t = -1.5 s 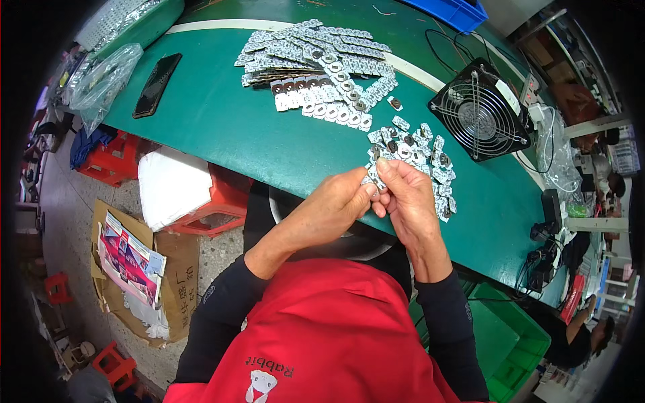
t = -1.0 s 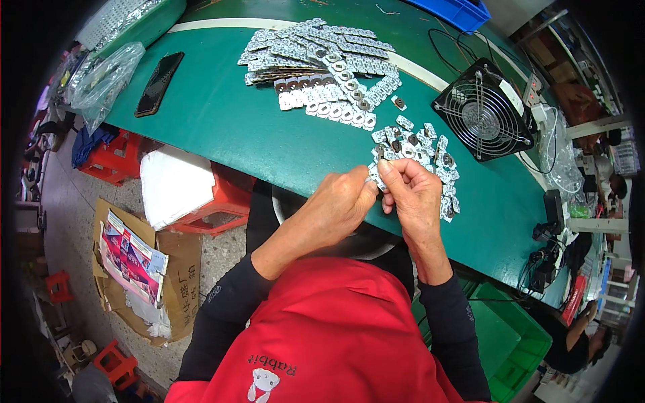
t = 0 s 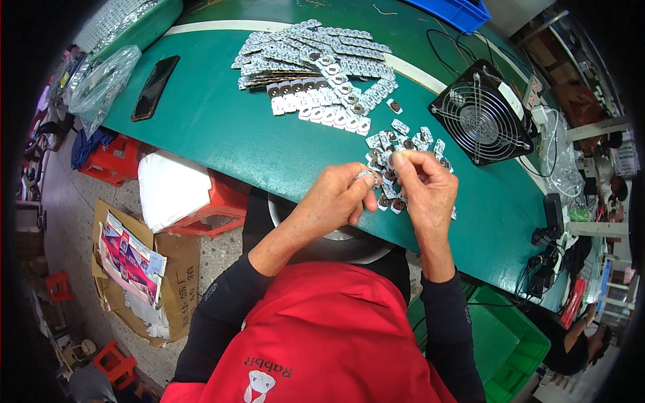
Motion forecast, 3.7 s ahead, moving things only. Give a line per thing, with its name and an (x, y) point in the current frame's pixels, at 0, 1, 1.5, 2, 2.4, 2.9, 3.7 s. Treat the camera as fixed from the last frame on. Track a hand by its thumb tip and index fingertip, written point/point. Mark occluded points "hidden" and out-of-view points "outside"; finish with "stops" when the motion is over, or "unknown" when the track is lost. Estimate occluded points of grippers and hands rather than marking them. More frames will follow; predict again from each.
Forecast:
left hand: (371, 173)/(376, 189) (377, 182)/(379, 206) (379, 180)/(379, 203) (377, 186)/(373, 205) (367, 193)/(360, 208) (367, 191)/(362, 208) (365, 186)/(361, 194)
right hand: (397, 159)/(395, 158) (389, 170)/(381, 175) (395, 166)/(385, 168) (387, 175)/(378, 179) (379, 173)/(372, 181) (380, 173)/(372, 182) (373, 175)/(369, 179)

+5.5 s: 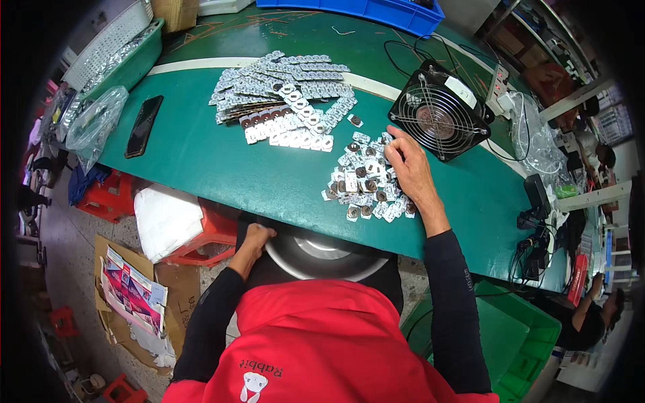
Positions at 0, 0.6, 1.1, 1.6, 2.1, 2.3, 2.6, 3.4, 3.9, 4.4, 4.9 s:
stainless steel bowl: (324, 252) (308, 246) (310, 252) (306, 253) (295, 245) (311, 241) (317, 239) (328, 249) stops
pile of small circuit board pieces: (369, 179) (324, 211) (314, 252) (309, 248) (301, 243) (308, 237) (319, 234) hidden hidden hidden hidden
circuit board strip with dark rings: (301, 107) (301, 107) (301, 107) (301, 107) (301, 107) (301, 107) (300, 104) (329, 138) (361, 159) (377, 154) (362, 174)
left hand: (275, 229)/(275, 225) (239, 230)/(238, 230) (240, 235)/(238, 238) (239, 235)/(240, 233) (243, 235)/(242, 235) (257, 231)/(256, 230) (271, 224)/(267, 224) (329, 142)/(324, 129) (357, 167)/(357, 137) (366, 172)/(373, 178) (363, 179)/(381, 189)
right hand: (387, 149)/(391, 151) (340, 192)/(345, 191) (345, 156)/(349, 157) (325, 181)/(329, 181) (299, 218)/(302, 216) (340, 157)/(342, 159) (321, 125)/(328, 124) (354, 172)/(357, 165) (384, 156)/(383, 151) (380, 152)/(376, 150) (377, 155)/(376, 163)

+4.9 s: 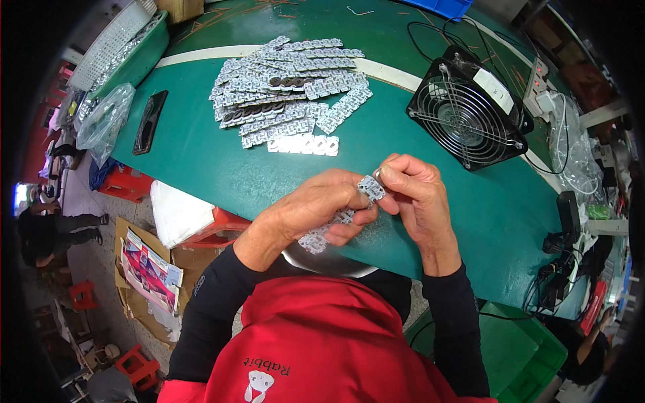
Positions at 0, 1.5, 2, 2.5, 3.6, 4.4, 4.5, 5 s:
circuit board strip with dark rings: (343, 215) (372, 179) (371, 176) (371, 180) (374, 172) (373, 168) (374, 170) (362, 177)
left hand: (364, 200)/(386, 210) (372, 186)/(359, 193) (372, 177)/(371, 175) (369, 186)/(375, 192) (367, 179)/(359, 189) (370, 179)/(359, 181) (371, 181)/(358, 184) (367, 181)/(366, 191)
right hand: (383, 171)/(383, 179) (376, 163)/(375, 171) (390, 160)/(388, 158) (389, 156)/(381, 164) (385, 155)/(376, 165) (383, 157)/(379, 160) (382, 158)/(379, 159) (375, 164)/(370, 169)

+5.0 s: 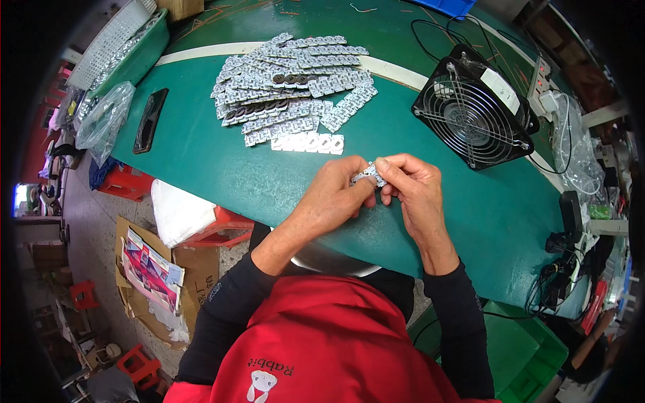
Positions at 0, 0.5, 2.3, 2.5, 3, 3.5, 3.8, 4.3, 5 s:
left hand: (372, 179)/(370, 190) (372, 184)/(366, 195) (369, 185)/(370, 202) (372, 176)/(374, 192) (368, 182)/(356, 188) (373, 181)/(359, 184) (370, 178)/(359, 186) (372, 175)/(375, 200) (370, 184)/(363, 191)

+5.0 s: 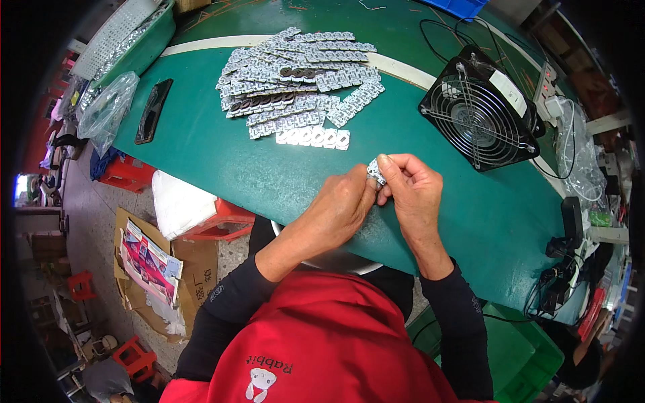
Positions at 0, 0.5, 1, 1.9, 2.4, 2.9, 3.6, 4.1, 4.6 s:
white circuit board strip: (313, 137) (313, 137) (313, 137) (313, 137) (313, 137) (313, 137) (313, 137) (313, 137) (322, 158)
left hand: (375, 181)/(368, 188) (373, 180)/(365, 185) (373, 173)/(376, 196) (380, 175)/(377, 198) (373, 180)/(363, 193) (373, 166)/(382, 188) (372, 188)/(356, 189) (375, 185)/(373, 203) (336, 174)/(337, 147)
right hand: (381, 159)/(377, 166) (384, 160)/(382, 164) (381, 167)/(378, 167) (388, 162)/(379, 166) (385, 158)/(380, 164) (380, 163)/(375, 167) (378, 160)/(374, 172) (379, 163)/(376, 167) (393, 153)/(389, 154)

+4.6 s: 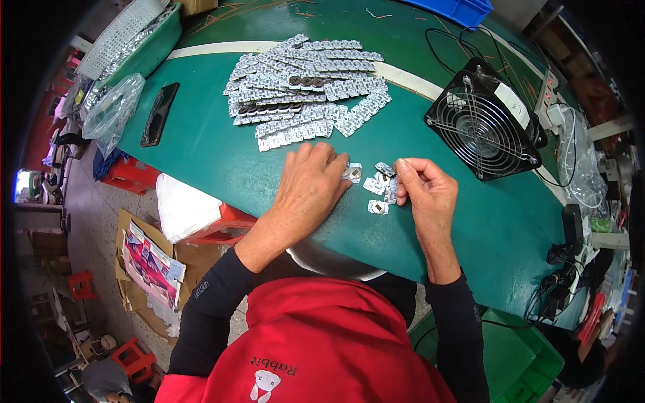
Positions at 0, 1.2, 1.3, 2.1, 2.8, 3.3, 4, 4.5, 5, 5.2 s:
white circuit board strip: (331, 167) (320, 252) (323, 250) (383, 199) (383, 196) (384, 193) (383, 186) (402, 183) (393, 174) (393, 177)
left hand: (343, 183)/(345, 157) (355, 154)/(347, 151) (355, 153)/(346, 151) (379, 203)/(364, 203) (381, 196)/(367, 200) (380, 197)/(381, 209) (375, 193)/(363, 200) (390, 174)/(386, 173) (391, 176)/(390, 189) (394, 180)/(390, 193)
right hand: (400, 164)/(396, 165) (337, 291)/(331, 282) (339, 288)/(332, 278) (412, 191)/(404, 187) (413, 179)/(399, 179) (394, 174)/(382, 182) (391, 174)/(386, 175) (417, 167)/(414, 166) (414, 156)/(407, 165) (415, 156)/(407, 165)

